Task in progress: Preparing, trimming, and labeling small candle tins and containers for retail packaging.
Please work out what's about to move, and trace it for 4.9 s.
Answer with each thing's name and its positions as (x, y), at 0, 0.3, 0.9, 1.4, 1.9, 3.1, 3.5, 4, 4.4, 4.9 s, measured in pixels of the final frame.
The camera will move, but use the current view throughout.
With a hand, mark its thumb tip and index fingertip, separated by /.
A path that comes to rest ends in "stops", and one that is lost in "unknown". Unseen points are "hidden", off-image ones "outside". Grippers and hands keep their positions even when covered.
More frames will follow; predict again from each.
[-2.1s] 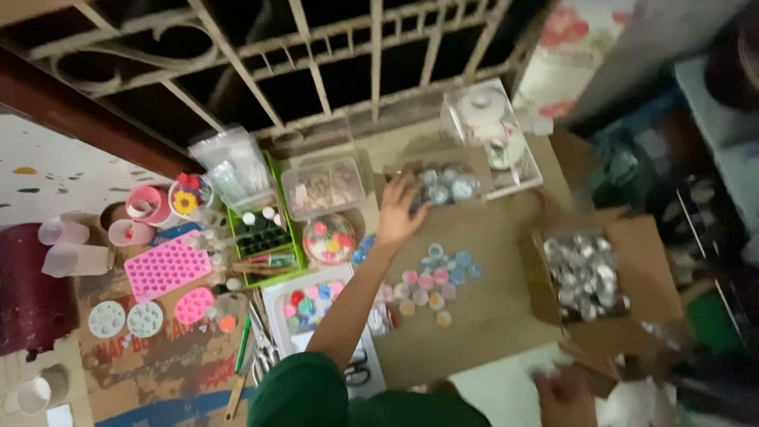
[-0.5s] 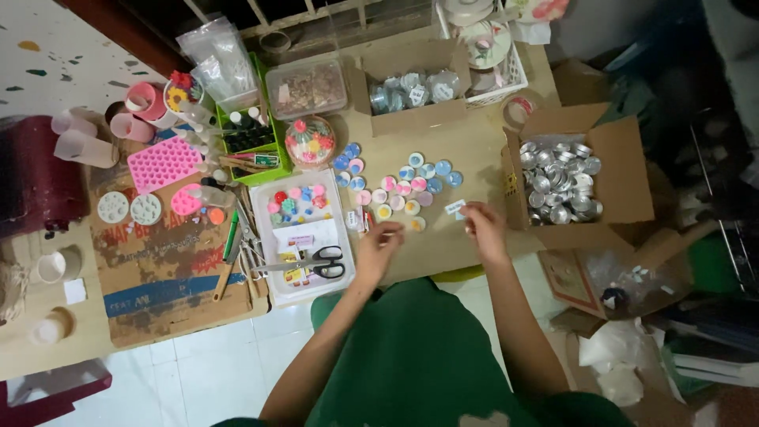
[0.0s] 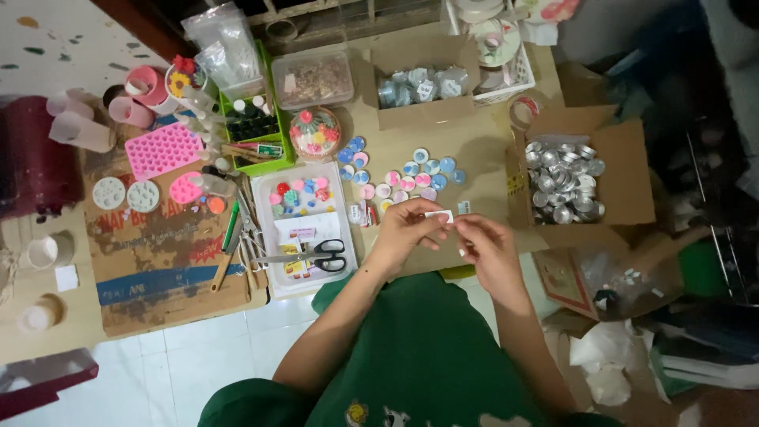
white printed label: (439, 216) (434, 226) (424, 249) (424, 249) (425, 252) (432, 247) (435, 251) (444, 266) (443, 265) (441, 242)
left hand: (444, 219)/(442, 213) (437, 230)/(436, 222) (429, 257)/(425, 237) (430, 256)/(419, 235) (432, 258)/(420, 238) (440, 252)/(426, 238) (441, 255)/(429, 243) (442, 268)/(430, 251) (442, 268)/(434, 254) (450, 264)/(453, 265)
right hand: (459, 223)/(454, 221) (450, 232)/(449, 228) (440, 256)/(437, 252) (442, 258)/(438, 253) (447, 262)/(442, 254) (448, 250)/(448, 246) (453, 262)/(452, 251) (459, 273)/(454, 266) (458, 273)/(455, 272) (461, 267)/(456, 269)

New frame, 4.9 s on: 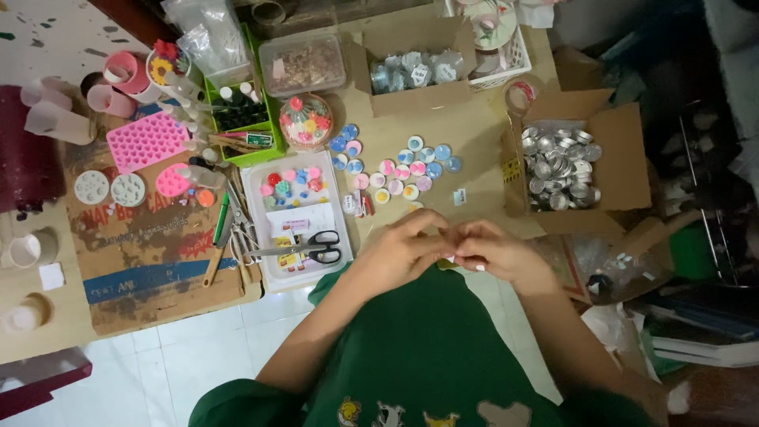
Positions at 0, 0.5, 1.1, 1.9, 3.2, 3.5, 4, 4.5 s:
white printed label: (436, 227) (433, 212) (467, 197) (517, 196) (479, 211) (487, 200) (497, 189) hidden
small blue candle tin: (454, 164) (454, 164) (454, 164) (495, 138) (481, 200) (487, 192) (498, 180) (491, 189)
left hand: (446, 251)/(450, 252) (429, 203)/(427, 203) (457, 185)/(459, 195) (495, 156)/(490, 135) (461, 206)/(493, 178) (468, 204)/(495, 171) (475, 196)/(492, 162) (470, 199)/(477, 168)
right hand: (457, 252)/(452, 254) (482, 198)/(489, 193) (477, 196)/(481, 195) (527, 208)/(532, 200) (491, 207)/(501, 205) (494, 205)/(521, 199) (477, 256)/(487, 201) (475, 244)/(538, 194)

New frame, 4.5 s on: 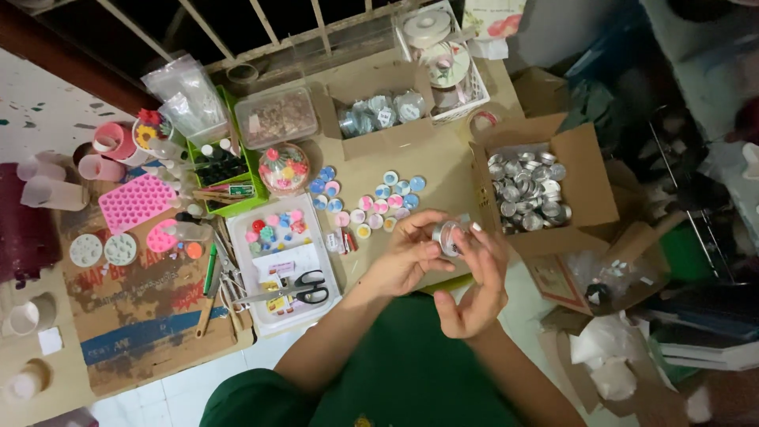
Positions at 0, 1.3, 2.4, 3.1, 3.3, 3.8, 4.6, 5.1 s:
white printed label: (444, 235) (444, 235) (444, 235) (444, 235) (444, 235) (444, 235) (439, 219) (421, 234)
small blue candle tin: (448, 238) (458, 256) (455, 247) (445, 232) (445, 226) (434, 221) (419, 215) (419, 215)
left hand: (437, 246)/(442, 216) (445, 268)/(459, 231) (453, 259)/(460, 228) (448, 239)/(448, 222) (454, 239)/(444, 215) (429, 228)/(430, 210) (399, 249)/(396, 250) (427, 237)/(424, 227)
right hand: (436, 293)/(483, 243) (468, 259)/(473, 265) (445, 262)/(458, 256) (448, 275)/(451, 241) (480, 272)/(468, 262) (462, 262)/(464, 262) (437, 216)/(442, 211) (436, 237)/(434, 231)

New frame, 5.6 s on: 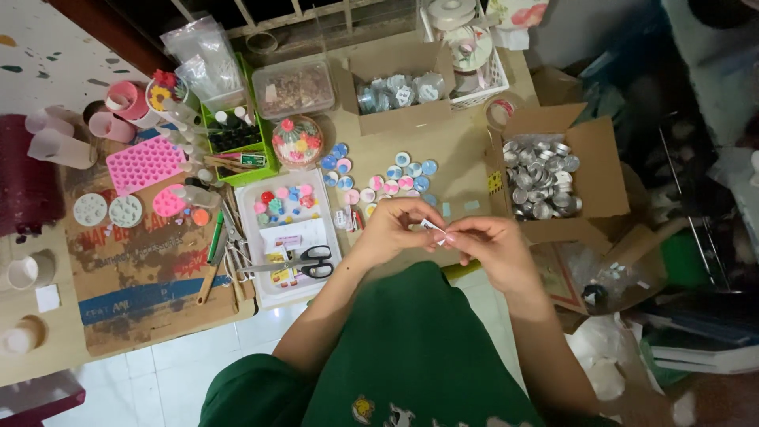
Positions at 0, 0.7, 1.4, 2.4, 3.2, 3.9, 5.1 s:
white printed label: (433, 228) (424, 234) (422, 237) (423, 236) (437, 213) (476, 220) (479, 232)
small blue candle tin: (429, 167) (429, 167) (429, 167) (429, 167) (429, 167) (434, 166) (475, 224)
left hand: (443, 238)/(442, 222) (435, 244)/(426, 224) (433, 250)/(431, 236) (422, 235)/(425, 233) (427, 201)/(435, 208) (432, 177)/(437, 144) (461, 241)/(487, 203)
right hand: (448, 239)/(449, 231) (443, 247)/(441, 239) (443, 250)/(440, 245) (450, 225)/(451, 228) (445, 207)/(446, 205) (484, 224)/(485, 225) (491, 232)/(496, 233)

